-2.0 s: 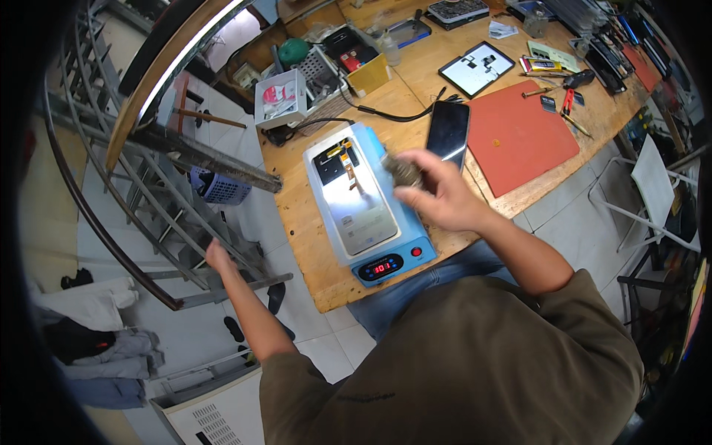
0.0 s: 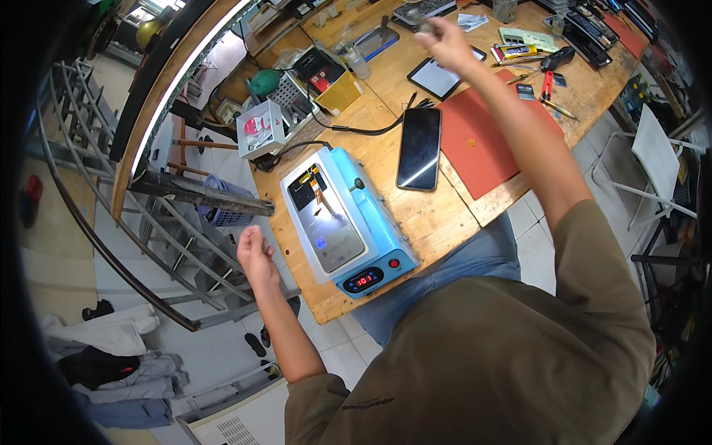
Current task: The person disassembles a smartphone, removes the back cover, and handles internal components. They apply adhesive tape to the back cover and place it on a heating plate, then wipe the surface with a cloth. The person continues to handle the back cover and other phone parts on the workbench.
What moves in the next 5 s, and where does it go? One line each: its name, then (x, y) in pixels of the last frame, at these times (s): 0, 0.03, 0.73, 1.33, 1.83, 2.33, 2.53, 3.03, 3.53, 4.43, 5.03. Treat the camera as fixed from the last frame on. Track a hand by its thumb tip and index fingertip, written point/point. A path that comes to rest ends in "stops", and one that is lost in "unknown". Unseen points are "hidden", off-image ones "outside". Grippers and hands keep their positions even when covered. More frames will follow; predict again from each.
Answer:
wire-wrapped metal handle tool: (427, 28) (439, 23) (432, 80) (363, 61) (504, 16) (375, 119) (356, 155) (469, 9) (435, 48) (466, 10) (409, 62)
left hand: (253, 231)/(254, 230) (260, 228)/(261, 228) (227, 221)/(227, 220) (248, 252)/(249, 253) (297, 223)/(297, 224) (209, 247)/(211, 246) (220, 264)/(222, 265) (272, 228)/(272, 230) (228, 215)/(228, 213) (271, 222)/(272, 223) (225, 230)/(227, 228)
right hand: (409, 44)/(410, 32) (425, 35)/(428, 27) (423, 100)/(422, 78) (357, 75)/(356, 56) (491, 25)/(502, 18) (374, 140)/(367, 117) (353, 174)/(340, 151) (460, 17)/(467, 6) (429, 62)/(430, 45) (453, 15)/(461, 7) (403, 79)/(406, 63)

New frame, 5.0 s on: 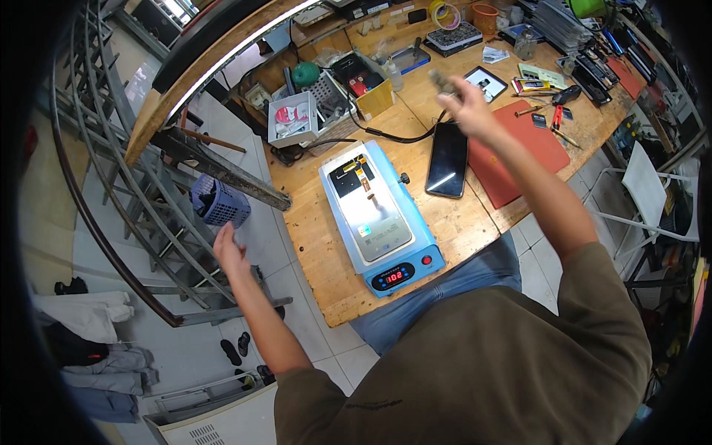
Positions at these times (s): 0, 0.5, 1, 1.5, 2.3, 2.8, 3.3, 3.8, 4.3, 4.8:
wire-wrapped metal handle tool: (444, 85) (388, 105) (506, 48) (457, 83) (439, 51) (504, 43) (504, 63) (464, 81) (397, 129) (464, 46)
small cutting wire spool with red and white label: hidden hidden (303, 221) hidden hidden (298, 221) (259, 222) hidden hidden hidden
left hand: (227, 224)/(229, 224) (221, 267)/(224, 269) (314, 207)/(314, 209) (230, 221)/(231, 221) (243, 238)/(243, 238) (312, 205)/(310, 206) (268, 205)/(270, 204) (227, 215)/(229, 215) (204, 249)/(206, 251) (253, 224)/(254, 225)
right hand: (437, 99)/(440, 85) (389, 122)/(385, 103) (497, 52)/(503, 49) (448, 95)/(450, 85) (433, 61)/(436, 51) (495, 49)/(500, 48) (496, 68)/(498, 69) (459, 95)/(458, 86) (395, 145)/(392, 127) (450, 52)/(457, 42)

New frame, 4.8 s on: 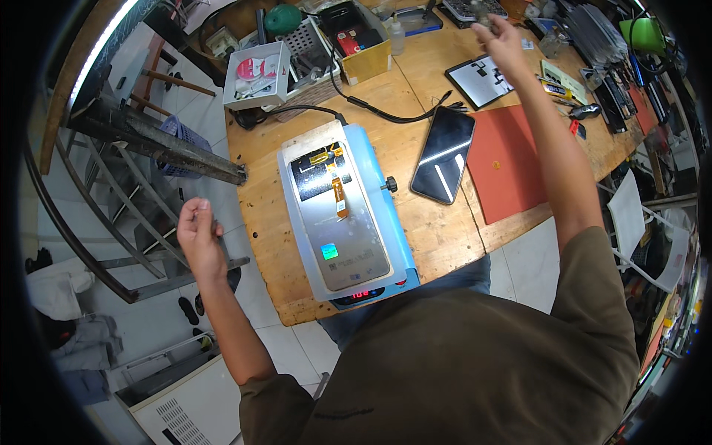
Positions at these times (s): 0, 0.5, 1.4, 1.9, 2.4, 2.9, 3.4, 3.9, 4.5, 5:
wire-wrapped metal handle tool: (487, 23) (556, 39) (536, 73) (530, 100) (585, 135) (608, 149) (611, 161) (605, 163) (603, 160) (599, 159)
small cutting wire spool with red and white label: hidden (257, 199) (189, 189) (209, 188) (235, 188) (267, 187) (264, 180) (251, 165) (249, 157) (238, 172)
left hand: (202, 202)/(204, 202) (278, 186)/(276, 185) (196, 172)/(199, 172) (185, 197)/(188, 201) (203, 195)/(205, 197) (285, 175)/(286, 176) (285, 166)/(287, 169) (270, 150)/(273, 153) (264, 137)/(268, 140) (253, 153)/(255, 155)
right hand: (470, 25)/(480, 16) (544, 41)/(545, 42) (528, 81)/(528, 82) (521, 110)/(521, 100) (575, 140)/(575, 128) (600, 145)/(600, 142) (604, 161)/(605, 156) (598, 162)/(599, 156) (593, 162)/(594, 155) (591, 161)/(592, 153)

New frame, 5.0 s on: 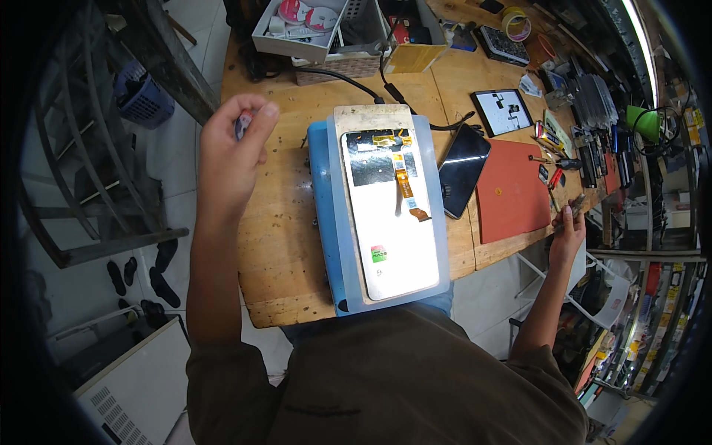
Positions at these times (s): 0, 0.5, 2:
wire-wrapped metal handle tool: (574, 206) (553, 147) (421, 62)
small cutting wire spool with red and white label: (243, 126) hidden (134, 329)
left hand: (273, 107)/(271, 111) (150, 158)/(152, 155) (116, 310)/(118, 309)
right hand: (567, 207)/(568, 200) (544, 151)/(544, 142) (413, 78)/(408, 53)

